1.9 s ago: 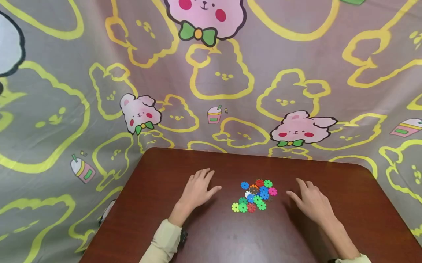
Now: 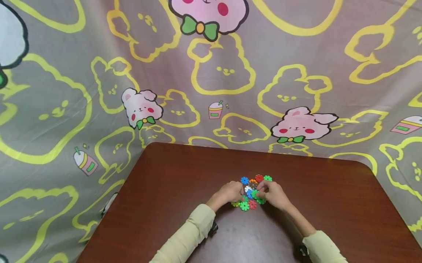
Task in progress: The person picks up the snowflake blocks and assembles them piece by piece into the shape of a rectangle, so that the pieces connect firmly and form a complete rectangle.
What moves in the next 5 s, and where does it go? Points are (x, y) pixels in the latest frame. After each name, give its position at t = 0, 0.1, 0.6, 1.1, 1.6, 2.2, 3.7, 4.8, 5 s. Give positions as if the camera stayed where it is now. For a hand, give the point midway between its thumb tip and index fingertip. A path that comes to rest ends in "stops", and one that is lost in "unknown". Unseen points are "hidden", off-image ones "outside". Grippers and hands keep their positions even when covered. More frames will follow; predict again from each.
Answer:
dark green snowflake block: (245, 199) (246, 200) (246, 198) (245, 198) (242, 195) (244, 187) (252, 187) (243, 184) (243, 184)
light green snowflake block: (255, 194) (256, 193) (259, 190) (261, 188) (261, 187) (261, 189) (257, 191) (251, 187) (250, 187)
left hand: (242, 200) (242, 200) (243, 201) (243, 200) (243, 197) (246, 190) (253, 189) (245, 186) (244, 186)
right hand: (257, 193) (257, 193) (261, 188) (261, 186) (262, 185) (262, 186) (257, 186) (268, 199) (268, 198)

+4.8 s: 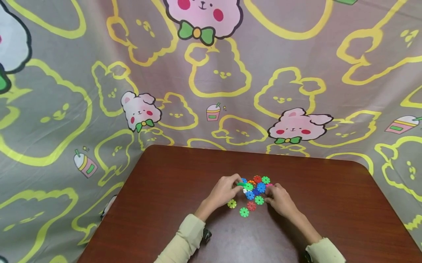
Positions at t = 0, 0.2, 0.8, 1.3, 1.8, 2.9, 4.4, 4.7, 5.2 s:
brown snowflake block: hidden hidden hidden hidden hidden (271, 192) (258, 180) stops
right hand: (266, 199) (266, 198) (263, 199) (264, 196) (266, 195) (269, 198) (259, 181) (258, 181) (256, 180)

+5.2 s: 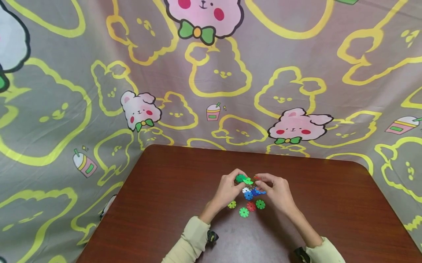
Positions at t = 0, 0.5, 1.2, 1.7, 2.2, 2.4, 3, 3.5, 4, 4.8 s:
light green snowflake block: (248, 181) (242, 179) (239, 179) (240, 179) (240, 180) (241, 181) (244, 183) (245, 183) stops
pink snowflake block: (269, 186) (269, 186) (270, 188) (271, 188) (271, 189) (270, 188) (267, 187) (262, 188) stops
right hand: (256, 180) (269, 182) (271, 189) (272, 190) (274, 186) (272, 184) (265, 181) (261, 180) (260, 180) (260, 177)

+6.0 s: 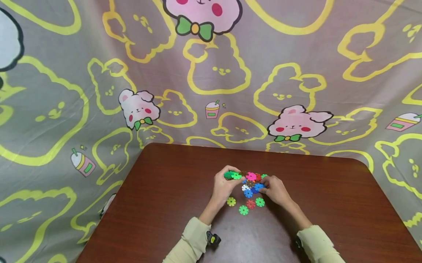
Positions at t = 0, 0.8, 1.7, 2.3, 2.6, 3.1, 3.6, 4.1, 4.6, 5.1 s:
blue snowflake block: (259, 188) (262, 184) (263, 177) (263, 171) (262, 170) (260, 172) stops
right hand: (260, 188) (265, 184) (266, 176) (265, 174) (264, 174) (260, 177) (260, 177) (261, 176) (261, 175) (264, 172)

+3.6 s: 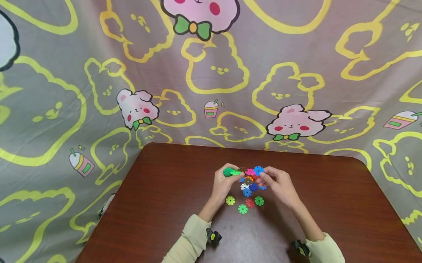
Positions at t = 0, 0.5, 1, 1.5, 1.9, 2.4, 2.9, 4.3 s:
blue snowflake block: (262, 187) (262, 187) (262, 187) (262, 187) (262, 187) (262, 187) (262, 186) (270, 177)
right hand: (259, 176) (260, 175) (260, 174) (263, 171) (268, 176) (267, 184) (263, 187) (271, 174)

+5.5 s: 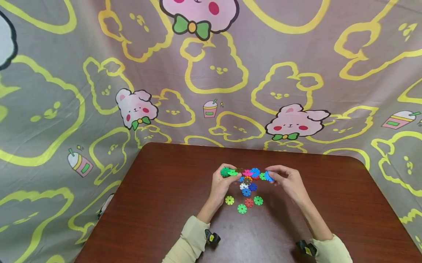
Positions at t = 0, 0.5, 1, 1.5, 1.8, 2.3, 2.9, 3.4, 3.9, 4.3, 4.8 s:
dark green snowflake block: (225, 172) (226, 173) (228, 173) (229, 175) (230, 175) (233, 175) (232, 175) (229, 170) (226, 161) stops
light green snowflake block: (232, 172) (234, 174) (235, 175) (237, 175) (238, 176) (240, 176) (239, 176) (236, 171) (231, 166) stops
brown snowflake block: (240, 172) (241, 173) (243, 174) (244, 175) (245, 175) (248, 176) (247, 175) (244, 173) (237, 169) stops
pink snowflake block: (247, 173) (249, 175) (250, 176) (252, 176) (252, 177) (255, 177) (254, 177) (251, 176) (243, 175) stops
blue snowflake block: (255, 172) (257, 174) (258, 176) (260, 177) (260, 177) (262, 176) (262, 177) (259, 177) (249, 180) stops
blue snowflake block: (269, 177) (266, 177) (265, 178) (266, 180) (266, 180) (268, 179) (268, 179) (266, 179) (254, 186) (246, 187) (250, 185)
right hand: (267, 172) (266, 173) (264, 174) (265, 174) (265, 173) (266, 172) (267, 172) (266, 173) (260, 187) (259, 202) (260, 204)

